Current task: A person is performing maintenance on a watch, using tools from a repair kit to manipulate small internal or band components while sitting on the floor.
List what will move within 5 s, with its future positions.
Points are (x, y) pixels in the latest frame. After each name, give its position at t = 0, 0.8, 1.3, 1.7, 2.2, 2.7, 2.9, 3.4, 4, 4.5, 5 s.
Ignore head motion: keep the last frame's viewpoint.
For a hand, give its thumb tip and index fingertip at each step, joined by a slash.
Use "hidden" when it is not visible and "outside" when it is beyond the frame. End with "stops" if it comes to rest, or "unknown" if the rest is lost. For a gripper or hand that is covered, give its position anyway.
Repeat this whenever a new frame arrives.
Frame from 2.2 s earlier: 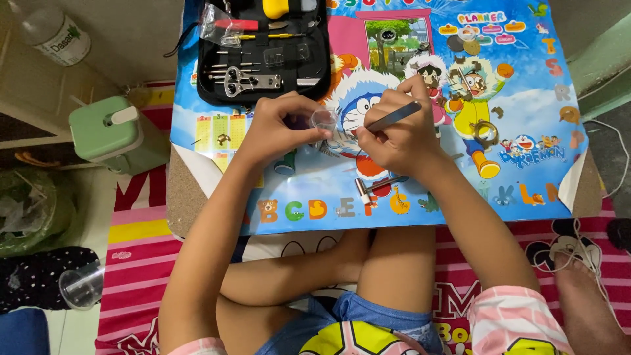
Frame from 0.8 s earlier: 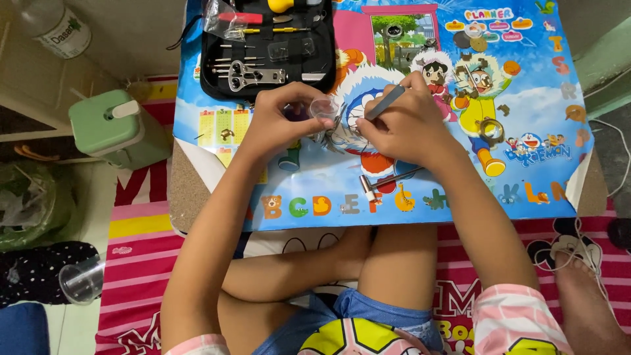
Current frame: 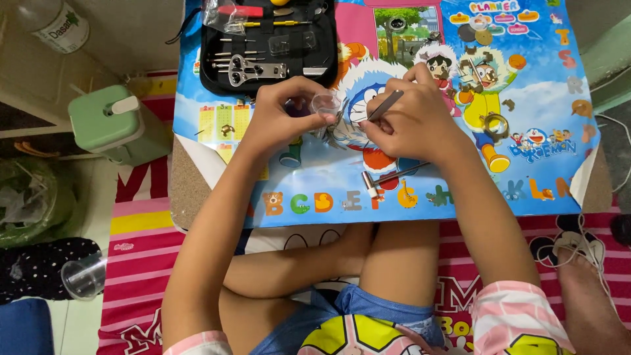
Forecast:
metal tweezers: (381, 109) (399, 97) (414, 97) (407, 100) (370, 120) (438, 102) (413, 111) (409, 99) (384, 112) stops
small clear plastic cup: (325, 106) (328, 110) (332, 119) (326, 111) (326, 109) (330, 116) (332, 117) (329, 114) stops
left hand: (334, 122)/(329, 102) (335, 125)/(332, 104) (341, 134)/(334, 114) (340, 126)/(332, 104) (338, 122)/(331, 102) (339, 130)/(333, 110) stops
right hand: (367, 118)/(381, 127) (372, 107)/(376, 117) (366, 97)/(366, 122) (366, 115)/(383, 128) (354, 143)/(371, 149) (382, 96)/(388, 117) (364, 103)/(375, 122) (378, 97)/(394, 119) (362, 119)/(374, 125) (361, 117)/(374, 124) (365, 111)/(372, 122)

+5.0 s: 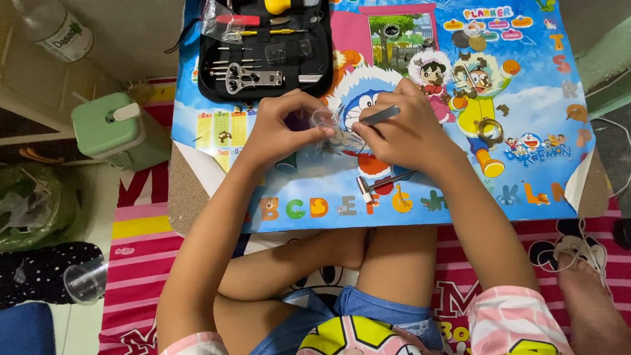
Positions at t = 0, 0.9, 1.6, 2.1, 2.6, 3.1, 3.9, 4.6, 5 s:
metal tweezers: (376, 118) (380, 125) (407, 110) (418, 104) (383, 110) (385, 102) (420, 102) (384, 122) (376, 109)
right hand: (359, 118)/(367, 129) (351, 133)/(377, 143) (370, 99)/(382, 118) (370, 103)/(383, 125) (363, 117)/(373, 128) (360, 116)/(380, 131) (370, 102)/(371, 127) (355, 121)/(372, 135) (353, 121)/(368, 130)

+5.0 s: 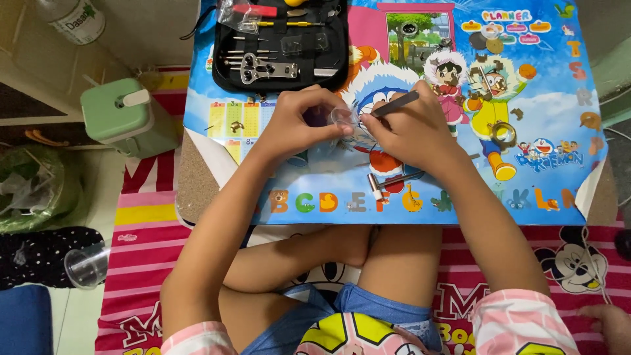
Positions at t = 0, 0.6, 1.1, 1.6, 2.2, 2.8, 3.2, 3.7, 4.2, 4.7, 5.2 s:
metal tweezers: (390, 106) (432, 108) (414, 121) (403, 122) (386, 107) (389, 114) (422, 118) (412, 123) (412, 125) stops
left hand: (352, 132)/(347, 116) (351, 137)/(346, 118) (351, 135)/(347, 116) (351, 126)/(344, 109) (351, 128)/(346, 109) (350, 124)/(346, 105) (348, 127)/(346, 106) (350, 128)/(348, 108) (345, 121)/(344, 104) (346, 124)/(345, 105) (348, 129)/(346, 107)
right hand: (367, 116)/(381, 126) (387, 90)/(392, 113) (370, 111)/(378, 128) (365, 113)/(384, 134) (361, 116)/(377, 129) (365, 109)/(378, 125) (386, 100)/(388, 125) (373, 109)/(378, 132) (373, 109)/(379, 131) (372, 110)/(378, 134) (369, 112)/(378, 134)

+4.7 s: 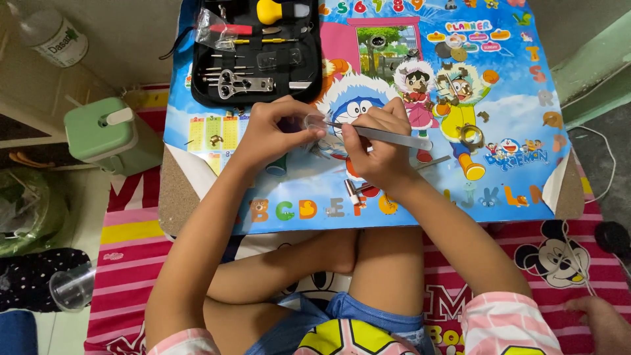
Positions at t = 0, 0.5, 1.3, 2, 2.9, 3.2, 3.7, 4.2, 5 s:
metal tweezers: (378, 134) (378, 136) (385, 134) (382, 131) (392, 131) (390, 131) (391, 135) (419, 120) (399, 102)
left hand: (322, 135)/(320, 116) (324, 139)/(321, 119) (326, 140)/(321, 118) (327, 142)/(321, 120) (326, 148)/(323, 121) (327, 150)/(325, 125) (328, 152)/(327, 129) (326, 145)/(326, 126) (325, 141)/(324, 122)
right hand: (342, 121)/(351, 142) (340, 123)/(350, 143) (350, 120)/(362, 145) (348, 117)/(363, 146) (354, 115)/(358, 146) (354, 118)/(357, 148) (352, 124)/(358, 148) (373, 106)/(376, 131) (370, 101)/(384, 117)

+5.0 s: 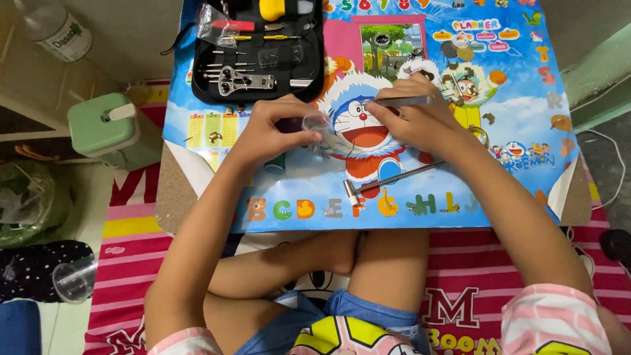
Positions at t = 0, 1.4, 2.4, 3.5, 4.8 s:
metal tweezers: (398, 101) (413, 116) (396, 117) (419, 128) (387, 136)
small clear plastic cup: (314, 125) (317, 120) (304, 109) (314, 121) (315, 119)
left hand: (322, 140)/(322, 121) (324, 133)/(322, 117) (316, 123)/(311, 107) (320, 135)/(318, 121) (325, 135)/(322, 116)
right hand: (369, 99)/(383, 116) (384, 104)/(375, 94) (369, 133)/(377, 138) (374, 124)/(373, 134) (353, 143)/(355, 150)

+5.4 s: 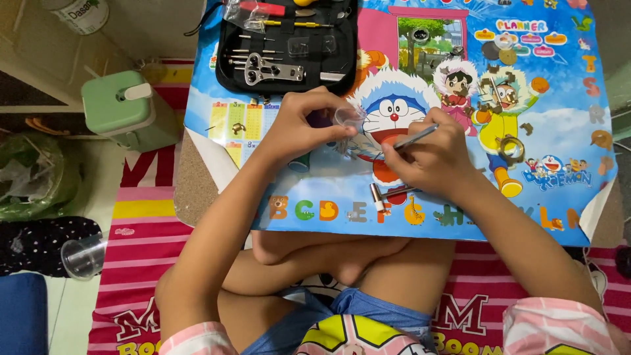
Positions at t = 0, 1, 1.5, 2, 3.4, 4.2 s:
metal tweezers: (407, 141) (462, 145) (433, 152) (445, 148) (408, 118) (435, 144)
small clear plastic cup: (347, 119) (353, 133) (355, 136) (354, 133) (341, 113) (349, 126)
left hand: (355, 135)/(353, 116) (359, 151)/(358, 130) (358, 154)/(361, 130) (358, 150)/(358, 130) (352, 129)/(350, 108) (354, 144)/(355, 121)
right hand: (384, 142)/(406, 160) (423, 126)/(408, 134) (397, 137)/(381, 134) (412, 138)/(394, 137) (379, 120)/(386, 128) (394, 137)/(379, 129)

